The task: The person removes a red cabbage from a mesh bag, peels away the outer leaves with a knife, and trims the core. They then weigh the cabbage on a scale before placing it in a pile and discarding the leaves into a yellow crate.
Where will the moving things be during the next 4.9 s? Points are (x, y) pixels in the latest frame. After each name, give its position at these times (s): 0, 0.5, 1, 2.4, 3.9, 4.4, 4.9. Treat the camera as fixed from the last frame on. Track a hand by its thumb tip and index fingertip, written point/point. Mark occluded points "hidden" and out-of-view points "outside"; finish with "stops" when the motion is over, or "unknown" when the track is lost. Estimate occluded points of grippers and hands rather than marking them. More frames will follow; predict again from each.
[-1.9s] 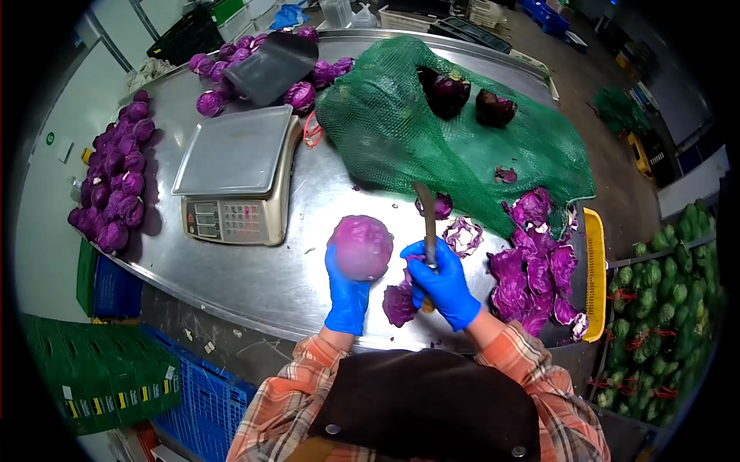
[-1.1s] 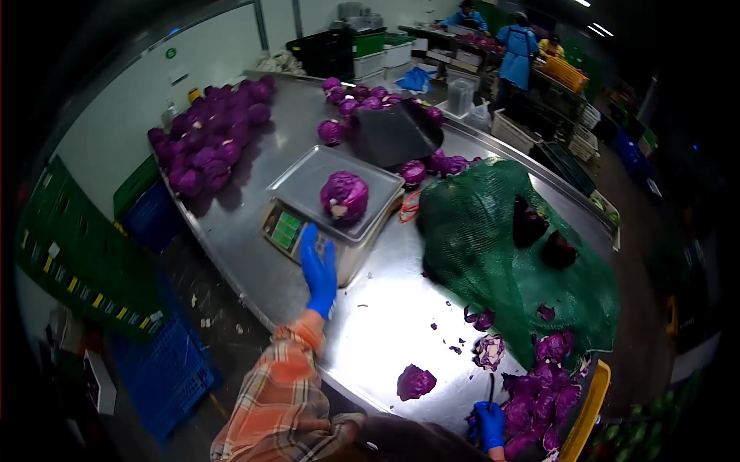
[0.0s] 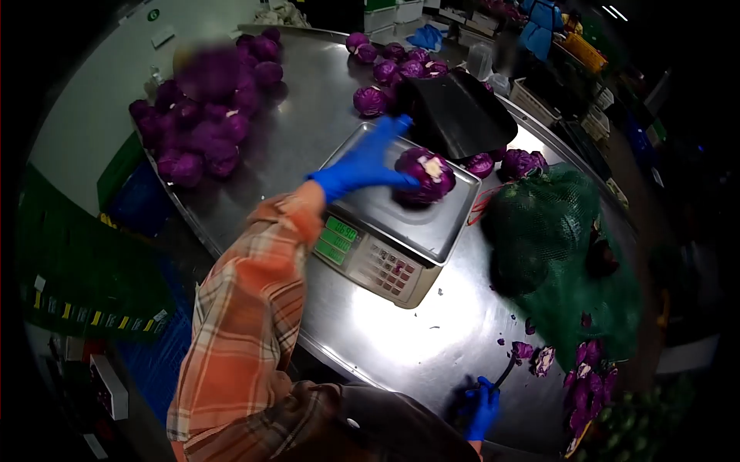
peeled red cabbage: (423, 177) (282, 114) (209, 92) hidden hidden hidden hidden
red cabbage with dark outer leaves: (601, 256) (601, 256) (601, 256) (601, 256) (581, 361) (532, 401) (542, 402)
knife with wooden handle: (499, 379) (476, 361) (451, 341) (534, 420) (577, 396) (544, 404) (534, 407)
single purple cabbage leaf: (484, 395) (484, 395) (484, 395) (555, 399) hidden hidden hidden
heap of loose cabbage leaves: (590, 390) (590, 390) (590, 390) (584, 400) (575, 426) stops

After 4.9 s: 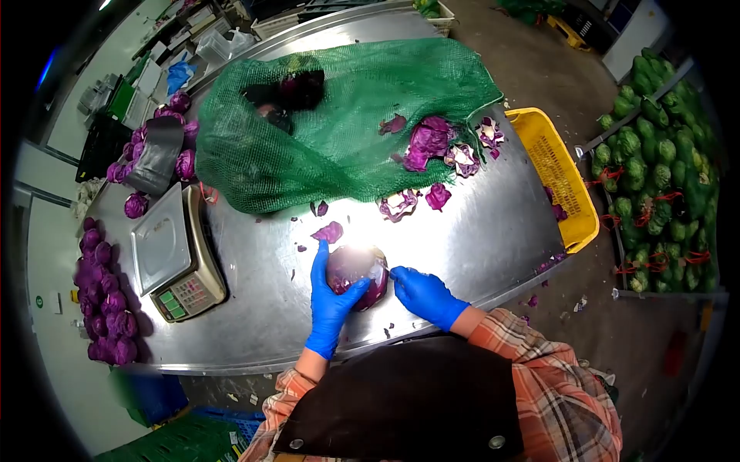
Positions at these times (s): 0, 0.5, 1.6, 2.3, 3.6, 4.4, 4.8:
red cabbage with dark outer leaves: (356, 276) (355, 258) (342, 281) (357, 294) (326, 280) (326, 258) (338, 239)
knife with wooden handle: (391, 274) (393, 273) (373, 255) (379, 222) (415, 265) (433, 242) (378, 233)
white and purple cabbage core slice: hidden hidden (377, 228) (381, 237) (401, 227) stops
left hand: (369, 282)/(324, 245) (371, 278)/(329, 243) (340, 294)/(313, 258) (366, 298)/(330, 259) (296, 259)/(311, 255) (319, 239)/(301, 217) (324, 224)/(321, 205)
right hand: (396, 285)/(394, 275) (406, 285)/(404, 280) (377, 274)/(370, 266) (382, 238)/(382, 233) (424, 272)/(420, 267) (440, 257)/(438, 251) (392, 244)/(387, 237)

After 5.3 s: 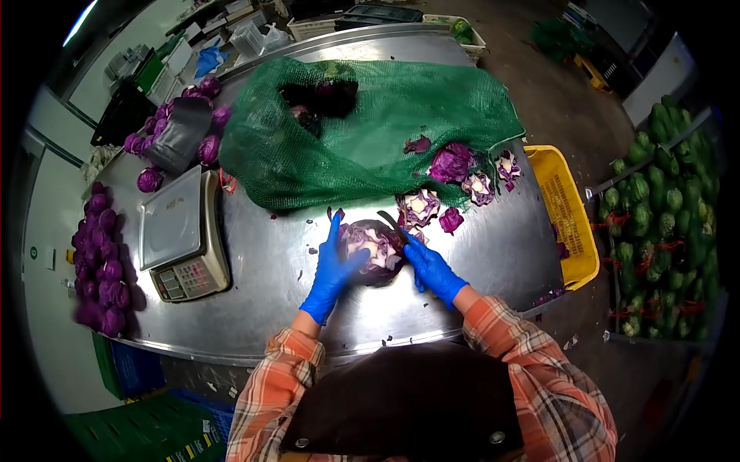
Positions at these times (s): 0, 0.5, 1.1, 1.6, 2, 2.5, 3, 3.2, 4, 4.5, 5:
red cabbage with dark outer leaves: (371, 252) (385, 245) (393, 242) (397, 281) (385, 281) (382, 282) (373, 274) (383, 273) (372, 279) (359, 296) (346, 298)
knife with wooden handle: (400, 236) (399, 222) (404, 215) (400, 214) (414, 249) (411, 237) (396, 257) (404, 238) (386, 260) (394, 225) (416, 231)
heap of loose cabbage leaves: hidden hidden hidden (400, 220) (379, 243) stops
left hand: (367, 250)/(344, 215) (386, 238)/(353, 219) (391, 236)/(364, 213) (404, 302)/(375, 259) (387, 301)/(361, 252) (390, 297)/(357, 258) (384, 282)/(350, 251) (397, 285)/(361, 252) (381, 286)/(361, 255) (359, 321)/(345, 261) (356, 307)/(323, 267)
right hand: (405, 252)/(402, 236) (407, 232)/(403, 223) (407, 219)/(405, 224) (397, 225)/(401, 218) (417, 262)/(414, 246) (410, 242)/(410, 246) (394, 274)/(398, 245) (404, 249)/(404, 240) (383, 274)/(378, 243) (387, 245)/(387, 233) (403, 250)/(417, 228)

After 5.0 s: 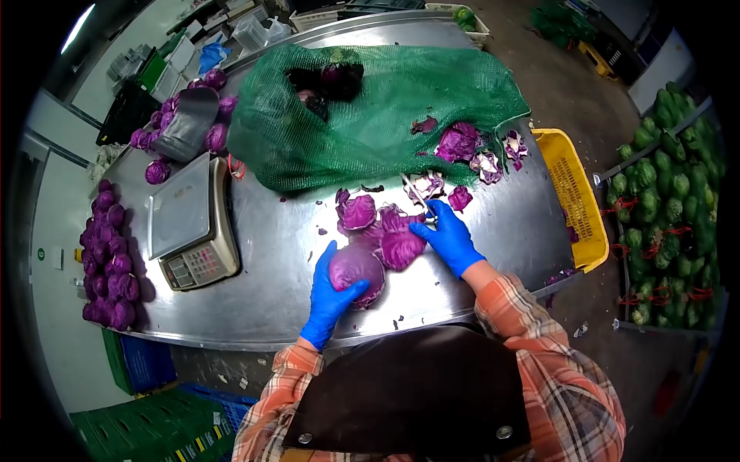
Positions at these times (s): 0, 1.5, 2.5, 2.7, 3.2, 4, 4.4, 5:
red cabbage with dark outer leaves: (356, 275) (370, 260) (370, 263) (374, 261) (375, 273) (374, 265) (374, 265) (371, 285)
knife with wooden handle: (425, 207) (392, 231) (393, 243) (392, 239) (409, 228) (387, 237) (384, 228) (403, 222)
left hand: (367, 283)/(333, 245) (385, 274)/(344, 235) (395, 270)/(345, 244) (396, 265)/(344, 240) (382, 285)/(344, 248) (392, 272)/(355, 240) (395, 278)/(355, 239) (393, 300)/(352, 250)
right hand: (413, 225)/(427, 205) (391, 239)/(392, 241) (397, 260)/(401, 240) (397, 246)/(400, 241) (403, 241)/(412, 228) (385, 252)/(384, 231) (380, 247)/(385, 240) (400, 236)/(403, 230)

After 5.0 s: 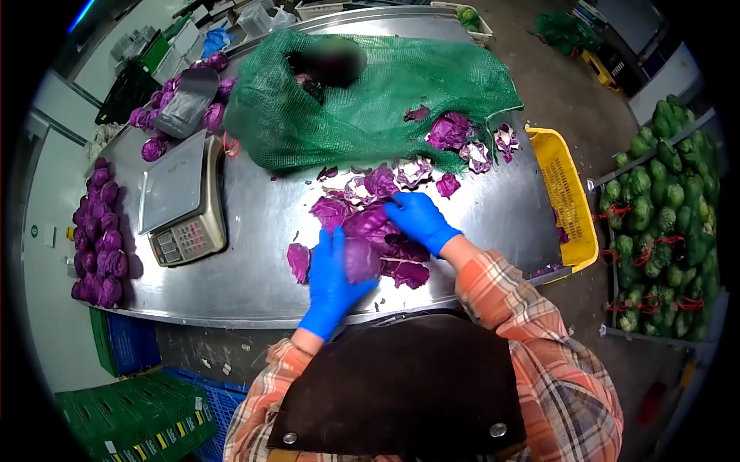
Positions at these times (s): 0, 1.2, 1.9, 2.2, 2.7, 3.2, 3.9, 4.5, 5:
red cabbage with dark outer leaves: (353, 262) (342, 278) (341, 268) (343, 288) (328, 274) (320, 264) (292, 260) (275, 286) (177, 203)
knife with wooden handle: (388, 201) (376, 233) (357, 232) (369, 218) (361, 257) (371, 242) (361, 223) (327, 227) (352, 257)
left hand: (374, 279)/(336, 226) (356, 309)/(313, 258) (348, 296)/(310, 246) (354, 317)/(316, 258) (334, 291)/(301, 255) (306, 276)/(301, 253) (260, 263)/(297, 245) (251, 262)/(290, 236) (162, 207)/(166, 195)
right hand: (384, 214)/(388, 209) (377, 248)/(373, 235) (352, 247)/(352, 231) (367, 231)/(368, 220) (350, 273)/(350, 255) (351, 259)/(361, 218) (348, 244)/(357, 207) (303, 252)/(306, 247) (350, 254)/(350, 245)

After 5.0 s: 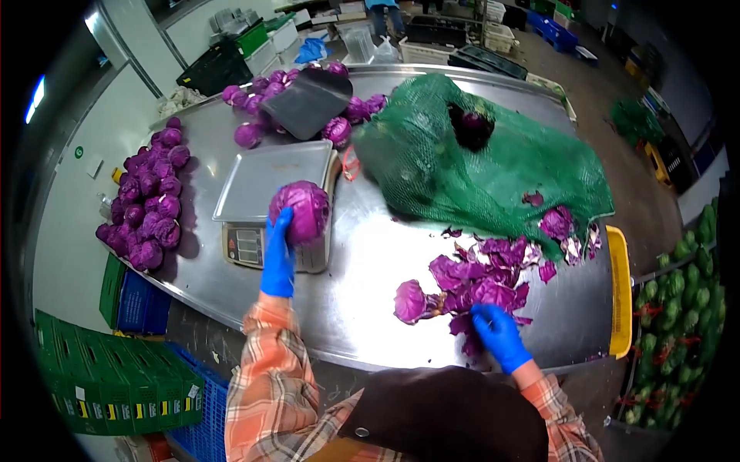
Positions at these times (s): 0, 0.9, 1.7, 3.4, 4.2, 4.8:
red cabbage with dark outer leaves: (299, 211) (279, 182) (281, 152) hidden hidden hidden
knife with wooden handle: (475, 321) (433, 327) hidden hidden (434, 317) (586, 296)
heap of loose cabbage leaves: (474, 283) (474, 283) (474, 283) (474, 283) (503, 296) (621, 283)
left hand: (286, 210)/(285, 196) (321, 329)/(301, 320) (282, 154)/(268, 130) (197, 160)/(215, 155) (505, 273)/(497, 237) (511, 160)/(507, 150)
right hand: (476, 318)/(475, 309) (432, 337)/(432, 344) (369, 299)/(366, 310) (330, 272)/(322, 278) (431, 322)/(425, 327) (581, 300)/(579, 304)

